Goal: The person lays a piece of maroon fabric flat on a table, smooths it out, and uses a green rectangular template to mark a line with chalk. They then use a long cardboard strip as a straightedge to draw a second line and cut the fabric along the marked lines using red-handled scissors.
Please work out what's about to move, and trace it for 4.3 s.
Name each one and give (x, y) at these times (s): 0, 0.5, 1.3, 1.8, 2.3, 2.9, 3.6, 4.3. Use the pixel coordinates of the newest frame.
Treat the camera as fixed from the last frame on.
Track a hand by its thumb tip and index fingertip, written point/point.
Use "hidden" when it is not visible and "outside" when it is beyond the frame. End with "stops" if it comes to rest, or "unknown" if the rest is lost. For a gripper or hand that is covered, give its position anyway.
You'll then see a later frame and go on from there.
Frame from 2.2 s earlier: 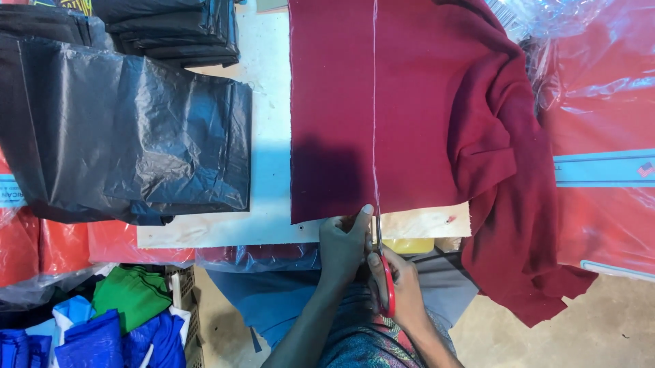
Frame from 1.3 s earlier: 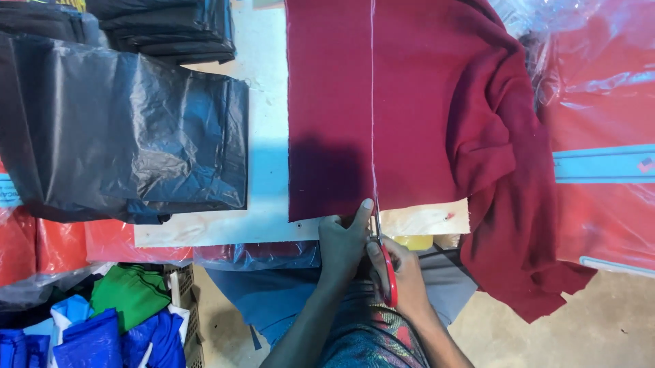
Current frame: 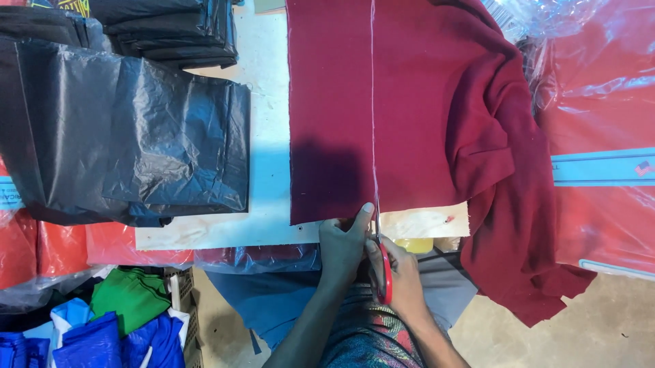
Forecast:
red-handled scissors: (380, 244) (382, 245) (381, 246) (381, 241) (380, 244) (379, 242) (377, 236) (380, 226)
right hand: (367, 245)/(362, 254) (372, 245)/(369, 269) (371, 246)/(369, 268) (369, 238)/(362, 256) (369, 239)/(367, 264) (367, 241)/(362, 256) (363, 242)/(356, 235) (369, 221)/(369, 249)

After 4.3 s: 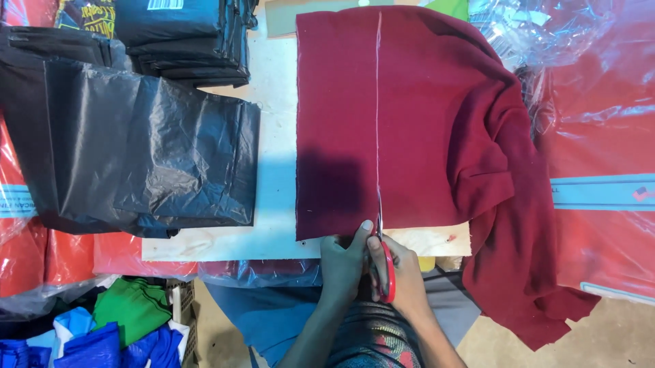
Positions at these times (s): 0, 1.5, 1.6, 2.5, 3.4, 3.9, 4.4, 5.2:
left hand: (368, 223)/(366, 229) (366, 222)/(366, 237) (365, 223)/(367, 241) (364, 222)/(364, 238) (364, 222)/(364, 239) (364, 224)/(366, 237) (366, 223)/(365, 237) (349, 210)/(350, 230)

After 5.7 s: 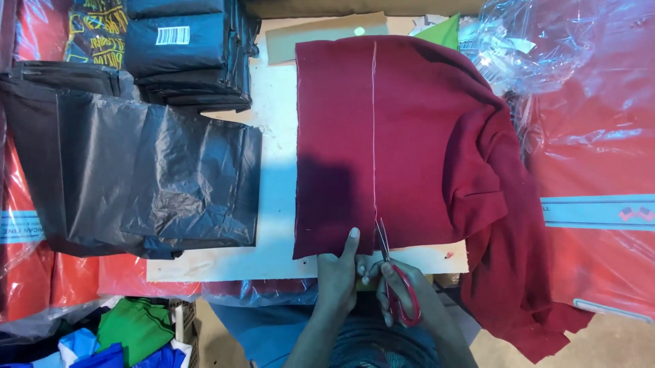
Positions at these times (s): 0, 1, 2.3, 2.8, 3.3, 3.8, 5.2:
red-handled scissors: (387, 264) (380, 240) (381, 237) (382, 228) (384, 228) (382, 223) (383, 216)
left hand: (355, 231)/(359, 242) (354, 234)/(355, 237) (356, 235)/(360, 253) (357, 232)/(366, 250) (354, 238)/(367, 254) (353, 232)/(360, 245) (356, 234)/(353, 229)
right hand: (381, 262)/(369, 282) (368, 236)/(369, 262) (369, 227)/(374, 267) (368, 220)/(366, 258) (374, 220)/(370, 258) (369, 217)/(370, 253) (373, 208)/(371, 245)

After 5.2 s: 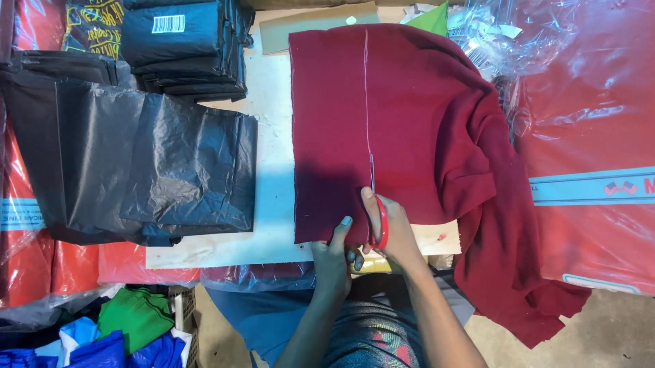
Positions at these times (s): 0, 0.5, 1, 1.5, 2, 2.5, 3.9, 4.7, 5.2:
red-handled scissors: (375, 197) (376, 198) (377, 187) (377, 190) (376, 184) (387, 220) (405, 223) (438, 208) (405, 223)
left hand: (349, 216)/(346, 213) (347, 218)/(346, 216) (348, 217)/(344, 215) (349, 218)/(340, 212) (346, 217)/(339, 211) (346, 221)/(346, 223) (324, 218)/(328, 207) (383, 215)/(385, 211) (386, 240)/(387, 238)
right hand: (364, 190)/(363, 227) (367, 191)/(365, 230) (363, 180)/(365, 222) (364, 181)/(366, 223) (362, 177)/(367, 217) (370, 222)/(379, 246) (407, 240)/(405, 207) (413, 206)/(430, 188) (411, 237)/(400, 205)

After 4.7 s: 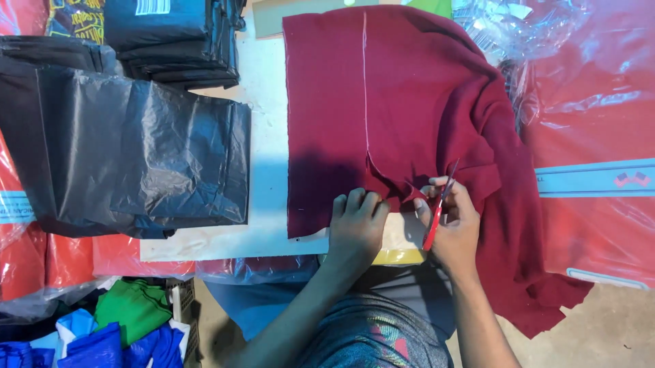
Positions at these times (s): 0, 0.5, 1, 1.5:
red-handled scissors: (441, 201) (407, 217) (401, 228) (404, 214)
left hand: (384, 209)/(386, 205) (387, 234)/(388, 232) (355, 231)/(359, 220) (348, 228)/(350, 220)
right hand: (415, 199)/(433, 181) (413, 232)/(402, 198) (406, 236)/(397, 209) (403, 226)/(398, 200)

